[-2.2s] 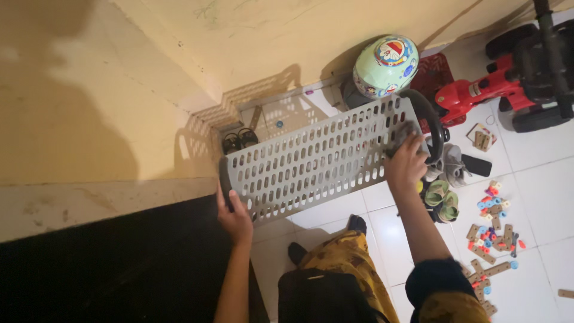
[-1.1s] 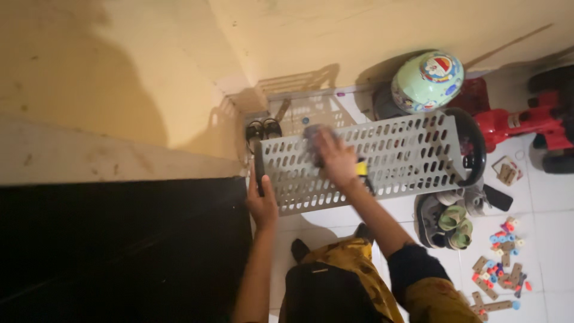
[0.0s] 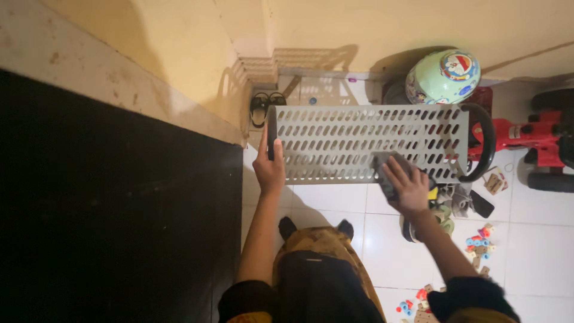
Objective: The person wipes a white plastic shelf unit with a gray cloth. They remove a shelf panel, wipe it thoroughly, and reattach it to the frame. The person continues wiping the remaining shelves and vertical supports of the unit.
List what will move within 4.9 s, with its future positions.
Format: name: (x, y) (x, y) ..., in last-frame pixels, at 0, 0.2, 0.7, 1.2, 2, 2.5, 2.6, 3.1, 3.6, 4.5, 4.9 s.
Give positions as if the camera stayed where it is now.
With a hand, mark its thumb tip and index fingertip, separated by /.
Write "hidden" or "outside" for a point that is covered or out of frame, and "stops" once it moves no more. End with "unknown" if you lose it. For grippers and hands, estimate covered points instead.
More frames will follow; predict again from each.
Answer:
gray cloth with yellow patch: (395, 174) (354, 174) (322, 184) (442, 179) (305, 168) (276, 116) (276, 109) (280, 124) (288, 164) (320, 187) (315, 171)
left hand: (278, 140)/(266, 125) (278, 143)/(266, 129) (283, 149)/(272, 136) (281, 151)/(273, 140) (277, 150)/(273, 136) (278, 146)/(275, 137) (283, 148)/(278, 140) (288, 150)/(280, 147) (275, 145)/(282, 141) (280, 146)/(276, 147) (286, 137)/(274, 131)
right hand: (391, 200)/(385, 166) (340, 189)/(339, 163) (318, 193)/(306, 174) (431, 196)/(446, 171) (312, 183)/(297, 162) (286, 123)/(271, 108) (287, 113)/(273, 104) (289, 129)/(276, 112) (289, 184)/(277, 157) (301, 202)/(292, 191) (301, 189)/(286, 169)

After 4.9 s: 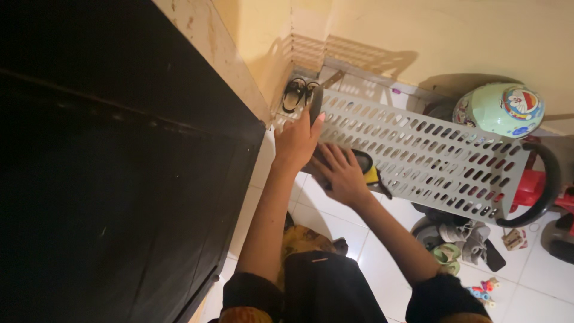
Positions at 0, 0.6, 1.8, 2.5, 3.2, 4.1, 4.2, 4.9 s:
gray cloth with yellow patch: (341, 167) (342, 136) (357, 155) (372, 124) (450, 150) (497, 174) (499, 175) (469, 221)
left hand: (324, 119)/(312, 109) (319, 114)/(307, 106) (313, 115)/(309, 122) (316, 117)/(311, 128) (316, 120)/(311, 123) (316, 120)/(314, 129) stops
right hand: (319, 181)/(311, 154) (315, 151)/(314, 127) (338, 167)/(326, 138) (354, 136)/(368, 97) (437, 139)/(465, 132) (464, 182)/(515, 166) (472, 184)/(522, 170) (467, 207)/(505, 226)

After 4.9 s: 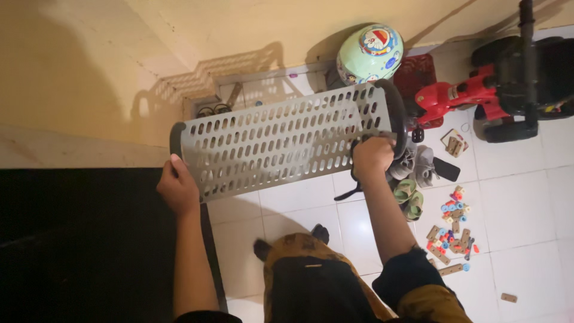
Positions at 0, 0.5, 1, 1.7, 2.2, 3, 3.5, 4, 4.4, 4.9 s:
gray cloth with yellow patch: (368, 151) (357, 160) (246, 185) (345, 172) (418, 149) (400, 83) (395, 80) (412, 127) (402, 150) (386, 149)
left hand: (174, 155)/(182, 162) (174, 155)/(180, 162) (173, 155)/(178, 155) (177, 153)/(181, 157) (179, 148)/(173, 141) (179, 154)/(174, 146) (179, 153)/(174, 146) (175, 153)/(172, 145) stops
right hand: (360, 140)/(394, 138) (344, 154)/(384, 143) (236, 199)/(251, 168) (339, 188)/(344, 157) (394, 148)/(433, 139) (385, 80)/(385, 74) (369, 81)/(380, 76) (399, 126)/(416, 116) (388, 149)/(413, 141) (371, 164)/(390, 142)

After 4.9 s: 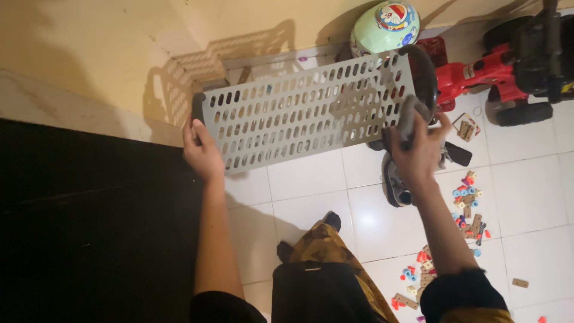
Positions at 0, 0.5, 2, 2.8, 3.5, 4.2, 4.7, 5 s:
gray cloth with yellow patch: (411, 121) (283, 153) (296, 131) (227, 111) (364, 109) (252, 179) (359, 152) (356, 142)
left hand: (196, 119)/(191, 112) (199, 121)/(194, 112) (195, 121)/(191, 113) (199, 122)/(195, 115) (195, 123)/(191, 112) (198, 124)/(191, 114) (205, 129)/(204, 119) (221, 146)/(197, 136)
right hand: (394, 137)/(416, 114) (278, 169)/(278, 136) (295, 153)/(276, 134) (223, 150)/(212, 112) (361, 134)/(361, 108) (254, 194)/(255, 185) (354, 157)/(359, 134) (350, 149)/(357, 127)

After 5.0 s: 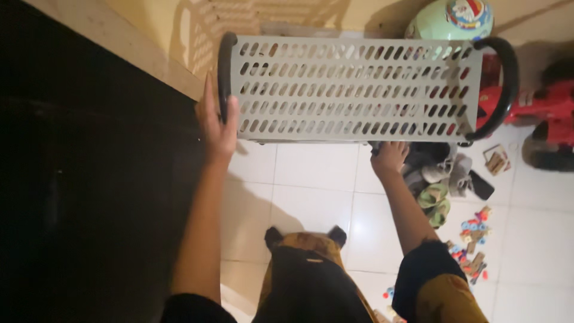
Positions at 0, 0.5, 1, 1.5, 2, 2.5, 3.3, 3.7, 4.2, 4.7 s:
gray cloth with yellow patch: (381, 146) (347, 118) (323, 114) (294, 109) (260, 101) (268, 102) (409, 166) (369, 138) (308, 136) (396, 127)
left hand: (235, 98)/(210, 77) (239, 111)/(234, 103) (248, 118)/(231, 99) (239, 134)/(228, 119) (220, 116)/(213, 114) (227, 114)/(233, 109) (243, 102)/(251, 101) (252, 104)/(254, 110) stops
right hand: (373, 153)/(387, 130) (337, 125)/(342, 109) (278, 131)/(276, 108) (267, 92)/(269, 64) (242, 128)/(230, 95) (251, 129)/(250, 96) (387, 166)/(408, 163) (344, 147)/(362, 131) (294, 157)/(298, 135) (371, 122)/(395, 110)

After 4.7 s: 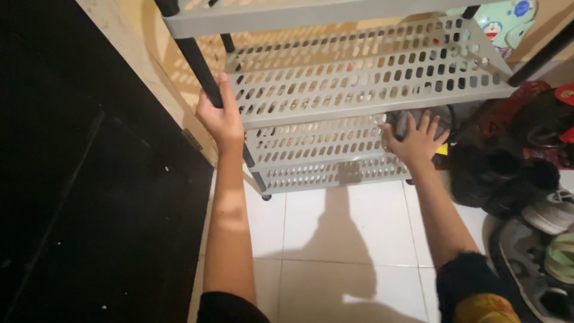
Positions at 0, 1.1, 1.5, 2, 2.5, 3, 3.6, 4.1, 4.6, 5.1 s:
gray cloth with yellow patch: (420, 127) (356, 126) (270, 140) (303, 140) (398, 130) (406, 140) (373, 134) (407, 131) (363, 133) (401, 143)
left hand: (224, 78)/(228, 88) (226, 79)/(229, 84) (226, 79)/(228, 83) (217, 76)/(219, 78) (247, 147)/(220, 143) (343, 156)/(321, 137) (352, 170)/(320, 141) (352, 169)/(314, 140) (356, 174)/(315, 139) (353, 169)/(321, 141)
right hand: (387, 130)/(410, 112) (336, 117)/(338, 96) (254, 152)/(253, 129) (295, 161)/(292, 139) (386, 164)/(385, 129) (383, 167)/(394, 141) (346, 143)/(355, 124) (390, 137)/(407, 112) (340, 135)/(349, 114) (392, 161)/(397, 138)

